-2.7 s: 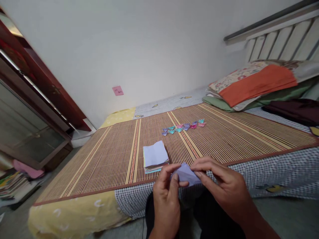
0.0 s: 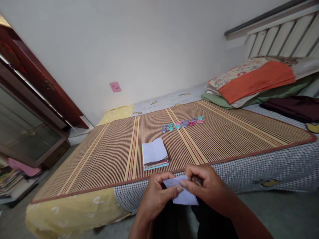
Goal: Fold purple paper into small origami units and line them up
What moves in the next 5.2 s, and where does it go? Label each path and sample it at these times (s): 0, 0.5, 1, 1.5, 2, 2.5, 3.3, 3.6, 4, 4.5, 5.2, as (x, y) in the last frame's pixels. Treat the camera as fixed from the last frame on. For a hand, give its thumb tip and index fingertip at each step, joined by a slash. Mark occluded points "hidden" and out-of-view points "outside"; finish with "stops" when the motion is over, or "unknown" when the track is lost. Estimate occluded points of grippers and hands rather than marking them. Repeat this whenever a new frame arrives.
folded purple paper: (182, 191) (169, 179) (171, 179) (176, 177) (173, 177) (174, 177) (177, 174) (179, 173) (178, 178) stops
left hand: (187, 188)/(178, 188) (169, 171)/(167, 171) (170, 171)/(170, 171) (174, 174)/(175, 176) (173, 172)/(174, 173) (178, 174)/(179, 175) (174, 170)/(178, 171) (168, 169)/(174, 163) (172, 174)/(179, 169) (171, 172)/(176, 170) (180, 174)/(179, 174)
right hand: (181, 181)/(193, 187) (185, 177)/(189, 186) (181, 179)/(185, 185) (188, 174)/(191, 185) (185, 174)/(180, 170) (181, 173)/(184, 184) (186, 173)/(186, 178) (188, 170)/(188, 175) (188, 177)/(185, 175) (188, 179)/(183, 173) (184, 171)/(187, 179)

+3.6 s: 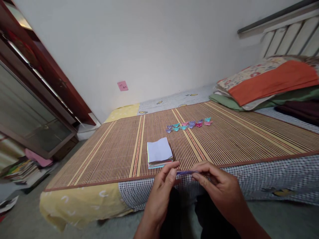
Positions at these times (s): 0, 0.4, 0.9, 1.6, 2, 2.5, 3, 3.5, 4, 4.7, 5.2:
folded purple paper: (185, 173) (184, 178) (183, 179) (184, 180) (186, 184) (189, 189) (188, 186) (191, 182) (190, 181) (189, 185) (191, 184)
left hand: (173, 168)/(179, 163) (178, 174)/(185, 169) (177, 172)/(182, 170) (186, 174)/(184, 175) (184, 172)/(185, 178) (190, 177)/(187, 187) (187, 174)/(180, 166) (185, 174)/(187, 180) (185, 176)/(188, 171) (187, 173)/(179, 173) (187, 176)/(181, 177)
right hand: (194, 171)/(194, 176) (194, 178)/(192, 175) (194, 180)/(189, 173) (189, 171)/(193, 180) (189, 174)/(193, 184) (190, 175)/(194, 185) (191, 172)/(197, 183) (195, 169)/(202, 179) (193, 168)/(200, 177) (190, 172)/(196, 181) (192, 171)/(195, 180)

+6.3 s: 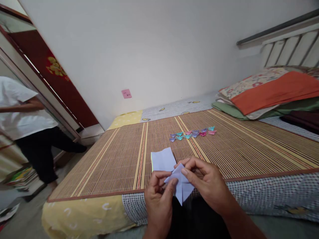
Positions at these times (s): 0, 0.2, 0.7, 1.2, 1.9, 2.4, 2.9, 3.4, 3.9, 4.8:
folded purple paper: (181, 183) (183, 182) (184, 190) (188, 189) (186, 188) (186, 188) (184, 191) (178, 184) (183, 185) (190, 191)
left hand: (176, 177)/(170, 177) (178, 177)/(172, 178) (177, 187)/(170, 178) (180, 189)/(178, 179) (180, 181)/(176, 184) (187, 182)/(180, 187) (184, 183)/(182, 195) (177, 176)/(175, 180) (184, 177)/(180, 187) (185, 187)/(187, 205)
right hand: (181, 169)/(187, 177) (182, 168)/(187, 176) (188, 182)/(189, 189) (191, 174)/(193, 184) (188, 171)/(193, 183) (186, 173)/(190, 186) (180, 175)/(187, 186) (178, 177)/(182, 185) (190, 170)/(186, 171) (181, 170)/(188, 182)

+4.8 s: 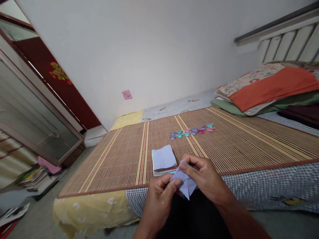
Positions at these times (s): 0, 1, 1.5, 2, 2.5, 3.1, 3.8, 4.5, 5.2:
folded purple paper: (185, 181) (183, 189) (186, 189) (184, 187) (178, 173) (178, 169) (178, 172) (178, 172) (175, 169)
left hand: (181, 177)/(183, 193) (184, 184)/(184, 188) (183, 174)/(190, 185) (182, 176)/(185, 183) (179, 169)/(180, 169) (180, 167)/(187, 166) (177, 164)/(184, 170) (183, 170)/(191, 172) (174, 165)/(178, 168)
right hand: (177, 163)/(184, 173) (189, 156)/(181, 155) (186, 169)/(187, 173) (175, 169)/(177, 172) (186, 180)/(178, 180) (182, 167)/(185, 172) (181, 169)/(183, 174) (180, 168)/(184, 174) (176, 170)/(178, 177)

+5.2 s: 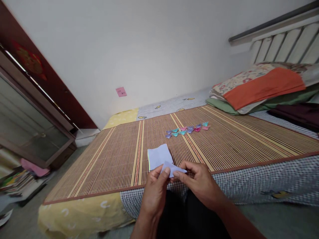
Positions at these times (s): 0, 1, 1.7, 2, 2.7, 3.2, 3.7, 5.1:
folded purple paper: (172, 170) (171, 171) (171, 172) (174, 173) (173, 173) (177, 173) (180, 171) (175, 171)
left hand: (172, 166)/(175, 169) (170, 167)/(177, 179) (175, 171)/(177, 179) (176, 170)/(179, 176) (180, 171)/(180, 180) (188, 177)/(182, 177) (164, 166)/(176, 173) (171, 164)/(173, 173)
right hand: (173, 171)/(176, 178) (181, 173)/(184, 179) (181, 172)/(185, 173) (184, 169)/(185, 168) (178, 170)/(176, 166) (177, 162)/(180, 169) (180, 162)/(183, 169) (175, 172)/(178, 172)

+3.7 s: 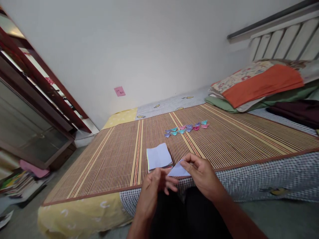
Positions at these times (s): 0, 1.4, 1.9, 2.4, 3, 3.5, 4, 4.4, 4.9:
folded purple paper: (179, 171) (173, 171) (176, 165) (177, 174) (174, 171) (176, 173) (177, 177) (176, 176) (173, 174)
left hand: (163, 166)/(175, 172) (169, 164)/(171, 172) (178, 172)/(171, 168) (170, 176)/(175, 164) (171, 169)/(170, 167) (173, 165)/(175, 167) (175, 166)/(178, 172) (174, 163)/(172, 172) (174, 162)/(172, 169)
right hand: (179, 161)/(182, 168) (174, 172)/(177, 171) (184, 167)/(180, 166) (184, 168)/(176, 167) (184, 172)/(177, 163) (178, 167)/(178, 173) (176, 167)/(178, 177) (178, 168)/(183, 177) (177, 173)/(174, 177)

